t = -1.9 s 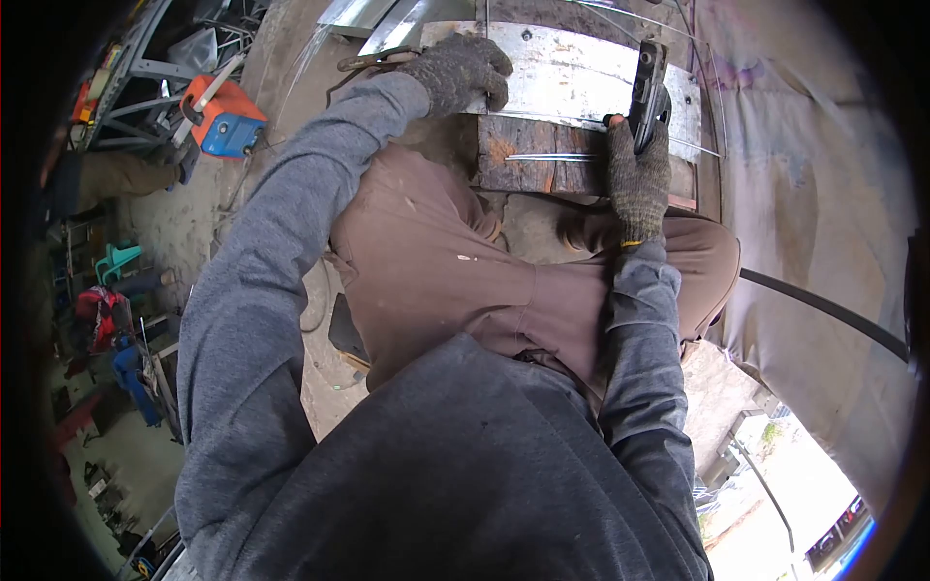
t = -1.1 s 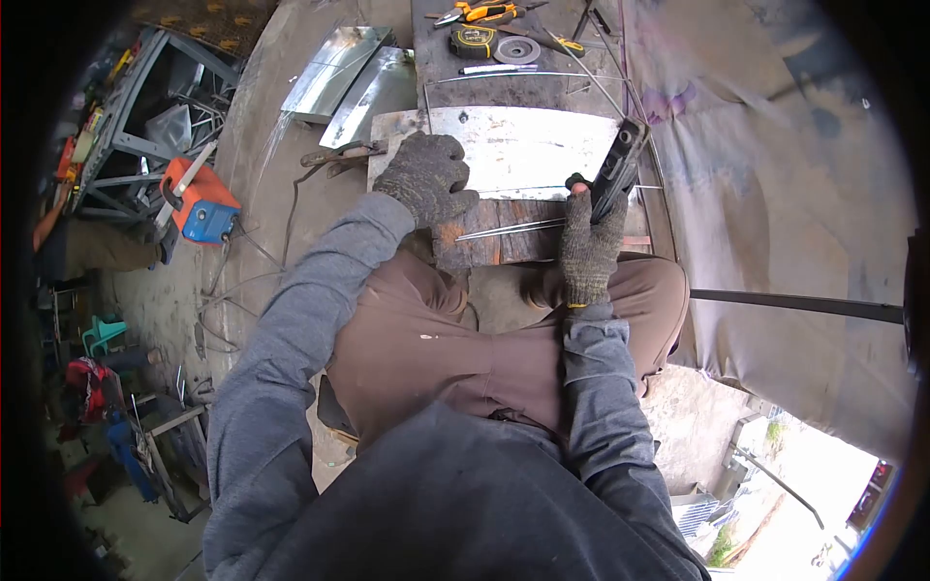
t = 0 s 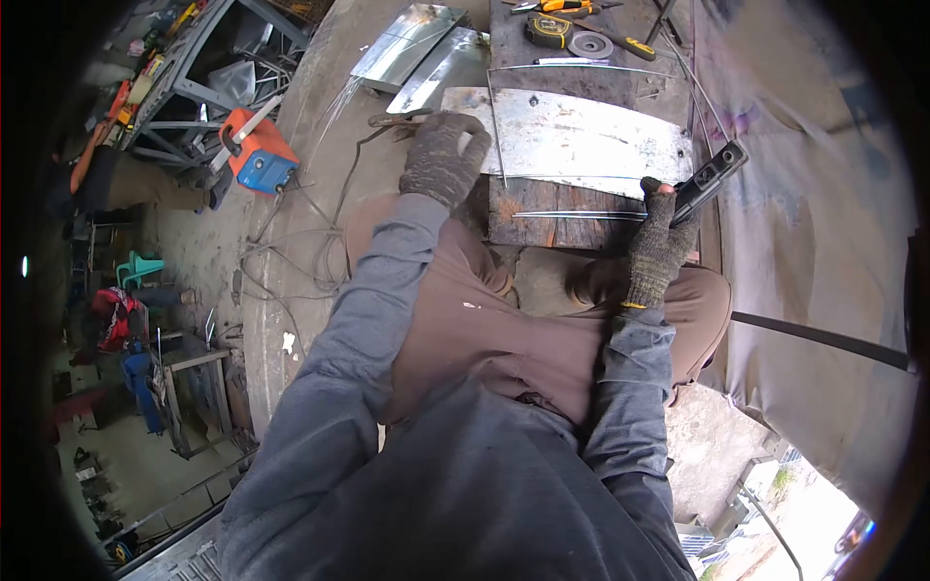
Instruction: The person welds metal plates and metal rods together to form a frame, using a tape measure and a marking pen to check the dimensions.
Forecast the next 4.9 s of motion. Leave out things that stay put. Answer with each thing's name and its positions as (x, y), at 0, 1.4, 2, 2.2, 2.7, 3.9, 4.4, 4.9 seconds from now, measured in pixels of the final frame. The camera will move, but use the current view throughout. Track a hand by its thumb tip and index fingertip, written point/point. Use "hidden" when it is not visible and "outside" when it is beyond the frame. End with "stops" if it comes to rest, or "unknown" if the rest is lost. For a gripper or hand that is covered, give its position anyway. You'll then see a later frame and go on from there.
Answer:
black welding electrode holder: (706, 182) (701, 195) (680, 194) (685, 192) (672, 185) (608, 154) stops
rectangular metal rod frame: (589, 125) (589, 125) (598, 140) (599, 140) (596, 141) (590, 142) stops
left hand: (486, 142)/(473, 135) (429, 192)/(418, 193) (520, 170)/(527, 163) (524, 175)/(543, 176) (519, 173)/(534, 177) (503, 158)/(508, 153) (505, 151)/(507, 150) (501, 149)/(506, 150)
right hand: (664, 187)/(669, 185) (662, 203)/(653, 209) (642, 214)/(642, 214) (645, 210)/(644, 219) (634, 207)/(646, 212) (583, 171)/(612, 169) (582, 172)/(613, 169) (580, 172)/(621, 168)

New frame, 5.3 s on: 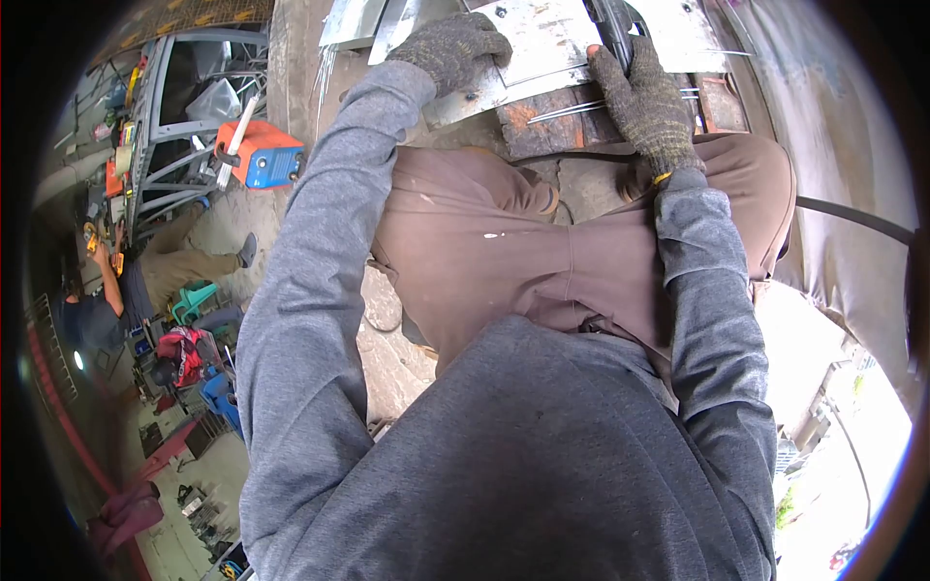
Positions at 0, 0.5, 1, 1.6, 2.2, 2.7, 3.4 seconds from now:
black welding electrode holder: (615, 29) (611, 25) (603, 13) (610, 14) (642, 17) (698, 218) (638, 244)
rectangular metal rod frame: (584, 22) (569, 22) (573, 2) (568, 3) (574, 4) (541, 23) (566, 40)
left hand: (492, 55)/(498, 56) (491, 59)/(495, 51) (491, 50)/(484, 30) (485, 42)/(477, 33) (488, 42)/(483, 35) (478, 44)/(475, 36) (480, 45)/(475, 34)
right hand: (586, 54)/(636, 44) (585, 51)/(630, 49) (588, 50)/(626, 52) (591, 51)/(623, 52) (618, 64)/(635, 61) (638, 246)/(672, 193) (619, 289)/(656, 248)

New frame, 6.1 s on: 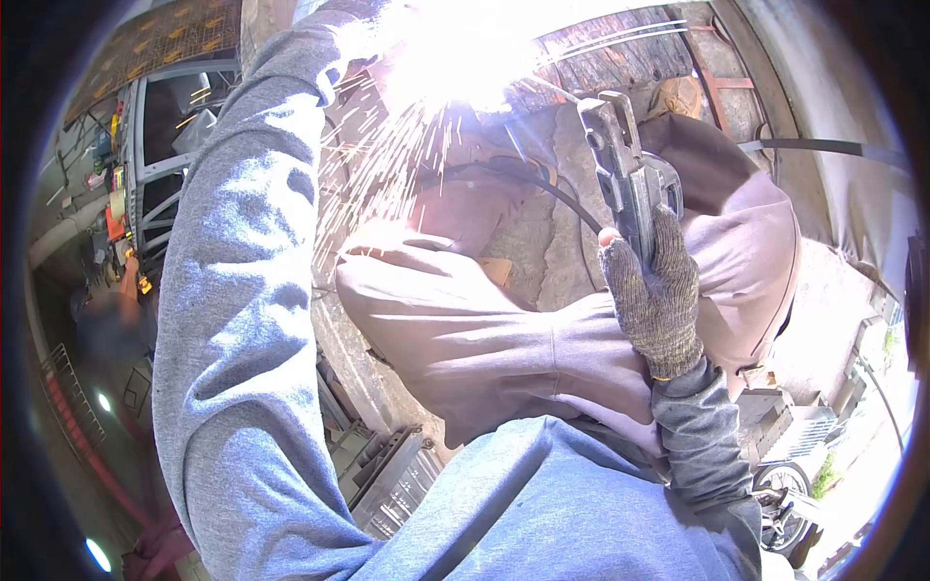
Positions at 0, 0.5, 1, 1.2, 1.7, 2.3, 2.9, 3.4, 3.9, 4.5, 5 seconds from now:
right hand: (609, 239)/(632, 203) (621, 239)/(638, 215) (611, 241)/(637, 211) (611, 239)/(635, 205) (616, 237)/(635, 217) (601, 242)/(639, 198) (611, 238)/(625, 223) (609, 234)/(626, 221) (608, 235)/(627, 219) (603, 234)/(627, 212) (607, 233)/(643, 204)

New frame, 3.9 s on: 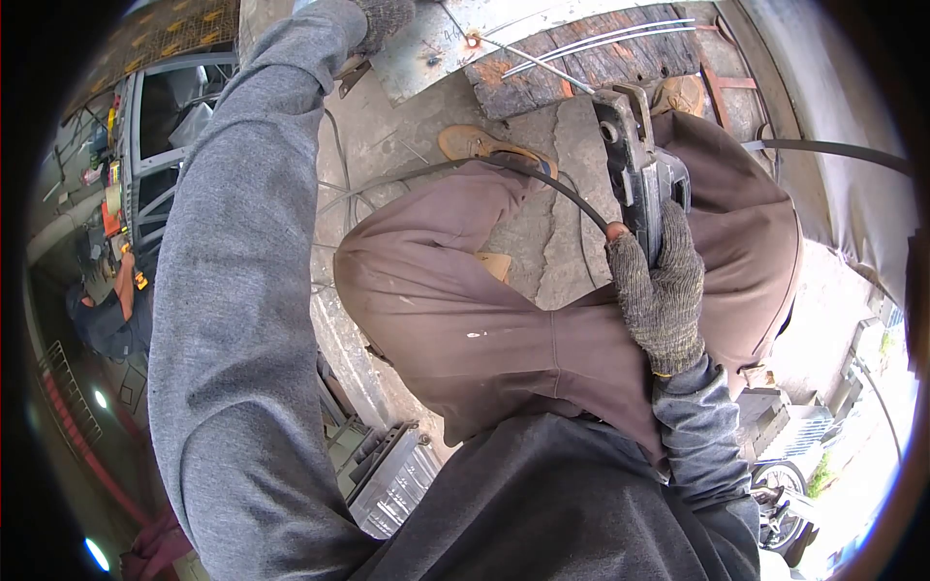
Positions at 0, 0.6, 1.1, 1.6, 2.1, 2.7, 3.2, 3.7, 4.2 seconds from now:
black welding electrode holder: (636, 164) (631, 167) (650, 162) (646, 162) (647, 160) (714, 161) (813, 96) (828, 83) (821, 79)
right hand: (616, 230)/(635, 215) (612, 230)/(634, 208) (616, 228)/(650, 201) (624, 223)/(641, 207) (625, 219)/(642, 204) (661, 212)/(681, 191) (771, 112)/(751, 98) (796, 90)/(758, 76) (774, 90)/(751, 76)

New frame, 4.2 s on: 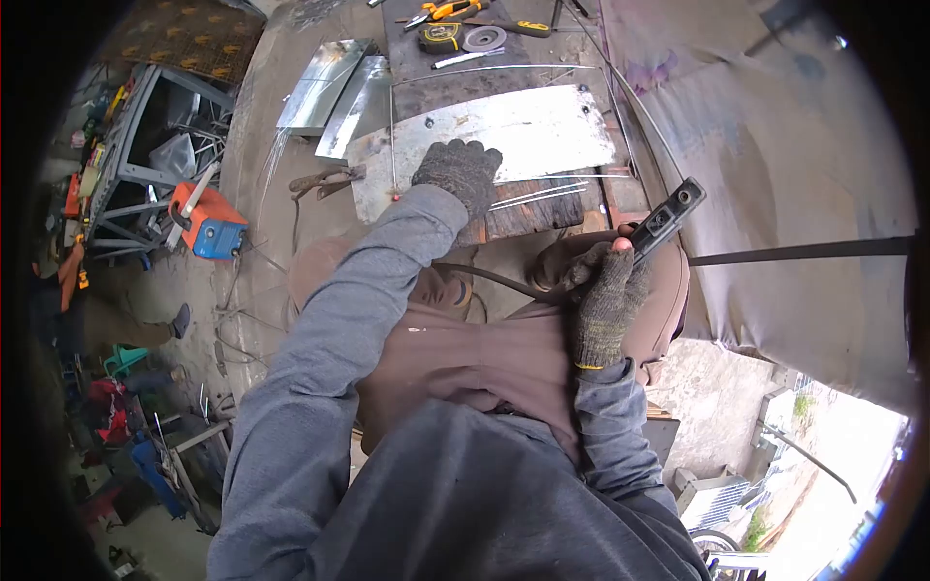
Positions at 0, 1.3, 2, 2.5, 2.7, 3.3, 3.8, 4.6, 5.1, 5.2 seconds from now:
black welding electrode holder: (663, 222) (563, 170) (126, 363) (273, 388) (284, 399) hidden hidden hidden hidden hidden
left hand: (486, 183)/(484, 167) (541, 283)/(564, 265) (150, 343)/(148, 342) (286, 393)/(291, 401) (296, 392)/(304, 400) (312, 346)/(324, 350) (324, 344)/(333, 355) (329, 344)/(335, 353) (319, 356)/(325, 361) (315, 348)/(319, 348)
right hand: (619, 240)/(610, 230) (529, 226)/(546, 202) (479, 255)/(481, 233) (521, 250)/(525, 232) (519, 255)/(523, 238) (517, 265)/(516, 250) (508, 273)/(512, 259) (594, 221)/(597, 205) (637, 125)/(640, 122) (633, 114)/(635, 114)

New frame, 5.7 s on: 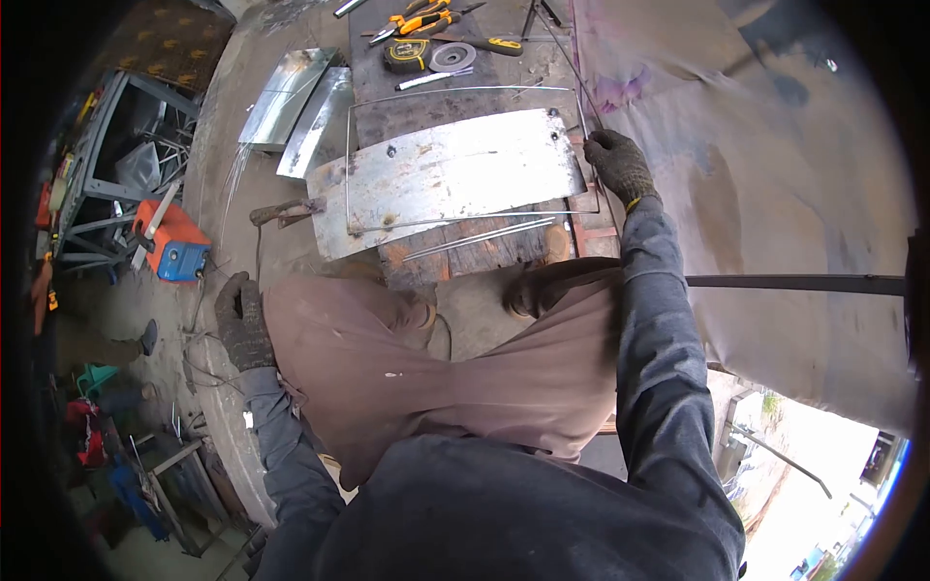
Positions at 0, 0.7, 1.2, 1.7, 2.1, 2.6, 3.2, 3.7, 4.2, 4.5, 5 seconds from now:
black and yellow tape measure: (407, 55) (407, 55) (407, 55) (407, 55) (407, 55) (398, 52) (410, 55) (507, 110) (510, 355) (518, 361) (400, 361)
white marking pen: (421, 80) (421, 80) (421, 80) (421, 80) (421, 80) (421, 80) (395, 46) (540, 62) (541, 322) (564, 313) (633, 322)
rectangular metal rod frame: (468, 154) (465, 158) (465, 158) (465, 158) (456, 165) (459, 167) (454, 166) (438, 160) (459, 158) stops
left hand: (252, 285)/(246, 278) (253, 287)/(251, 281) (255, 287)/(252, 281) (474, 209)/(474, 199) (502, 233)/(496, 225) (481, 221)/(473, 215) (480, 214)/(475, 212) (472, 209)/(474, 204) (518, 342)/(534, 319) (528, 355)/(534, 324) (435, 347)/(439, 311)
right hand: (587, 146)/(589, 142) (605, 130)/(601, 128) (607, 117)/(602, 126) (570, 105)/(579, 91) (431, 77)/(425, 71) (395, 44)/(396, 19) (393, 62)/(394, 38) (500, 89)/(505, 95) (521, 335)/(535, 315) (536, 331)/(539, 321) (583, 364)/(594, 318)

